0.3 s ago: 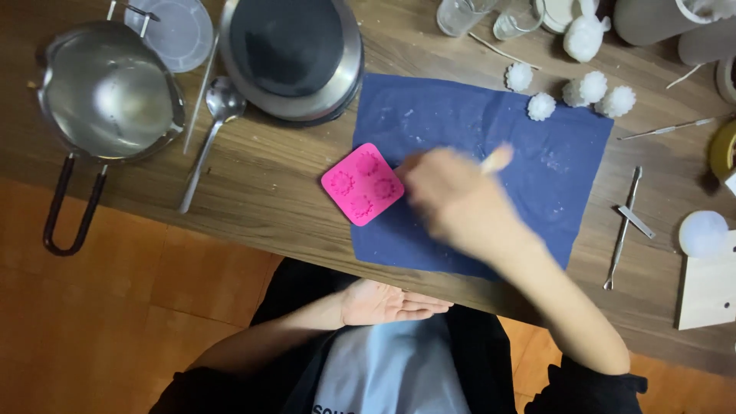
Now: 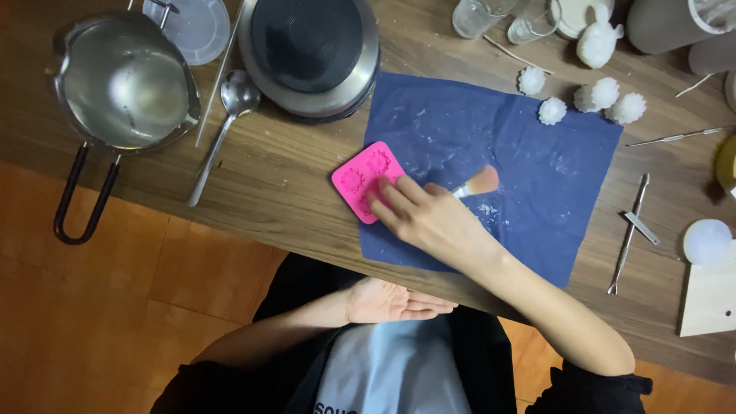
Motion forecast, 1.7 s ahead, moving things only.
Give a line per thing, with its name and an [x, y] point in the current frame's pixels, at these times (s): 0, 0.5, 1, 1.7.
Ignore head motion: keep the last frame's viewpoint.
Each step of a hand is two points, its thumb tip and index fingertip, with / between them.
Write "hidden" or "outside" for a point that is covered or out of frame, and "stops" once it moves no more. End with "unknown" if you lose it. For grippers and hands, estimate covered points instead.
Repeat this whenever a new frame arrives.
pink silicone mold: [368, 181] [402, 209] [564, 205] [696, 181]
makeup brush with pink bristles: [469, 187] [532, 175] hidden hidden
right hand: [386, 205]/[389, 206] [417, 210]/[416, 183] [603, 207]/[619, 222] [681, 200]/[690, 201]

